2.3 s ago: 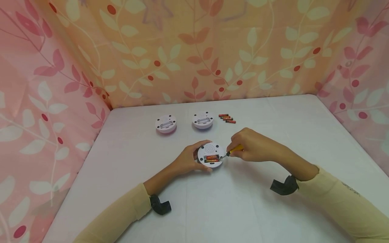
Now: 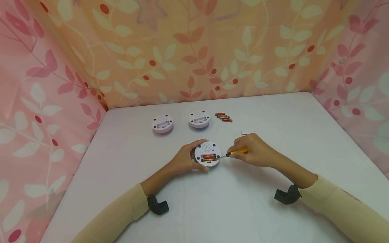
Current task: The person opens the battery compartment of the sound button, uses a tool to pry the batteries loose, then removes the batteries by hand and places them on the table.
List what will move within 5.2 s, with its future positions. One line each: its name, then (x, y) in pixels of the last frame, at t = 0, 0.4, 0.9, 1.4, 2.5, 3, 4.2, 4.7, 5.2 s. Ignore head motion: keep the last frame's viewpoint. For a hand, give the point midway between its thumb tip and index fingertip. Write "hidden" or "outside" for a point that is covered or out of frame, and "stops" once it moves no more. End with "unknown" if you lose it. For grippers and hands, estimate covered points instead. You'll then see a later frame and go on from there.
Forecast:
yellow-handled screwdriver: (233, 153) (235, 154) (235, 153) (236, 154) (235, 154) (235, 153) (251, 149) (259, 151) (263, 154)
right hand: (229, 156) (231, 157) (231, 157) (232, 156) (231, 157) (231, 157) (249, 151) (260, 153) (264, 157)

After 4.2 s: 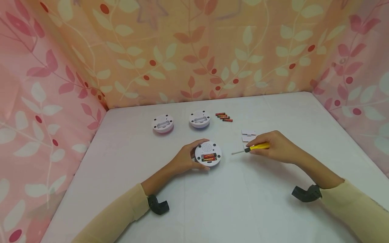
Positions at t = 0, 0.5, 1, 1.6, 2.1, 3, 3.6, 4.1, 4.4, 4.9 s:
yellow-handled screwdriver: (252, 148) (259, 151) (263, 154) (263, 156) (264, 156) (268, 157) stops
right hand: (249, 151) (260, 153) (264, 157) (265, 157) (265, 156) (247, 145) (228, 149) (215, 154) stops

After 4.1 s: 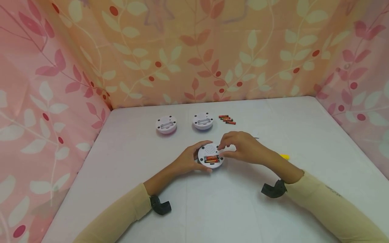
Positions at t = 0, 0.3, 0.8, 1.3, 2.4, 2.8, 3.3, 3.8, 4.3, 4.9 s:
orange and black battery: (212, 157) (212, 157) (212, 157) (212, 157) (212, 157) (219, 150) (228, 136) (234, 128) (234, 125) (233, 124)
right hand: (218, 155) (217, 157) (218, 158) (217, 159) (217, 158) (223, 152) (233, 138) (239, 129) (237, 125) (236, 124)

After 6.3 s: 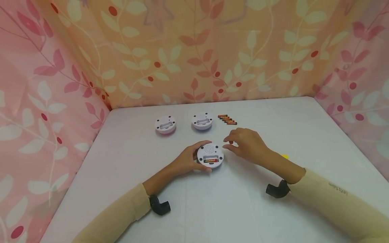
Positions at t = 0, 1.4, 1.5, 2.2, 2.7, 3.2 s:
orange and black battery: (211, 161) (211, 161) (212, 159) (222, 139) (233, 127) (235, 125)
right hand: (223, 146) (214, 162) (214, 160) (226, 141) (238, 128) (239, 125)

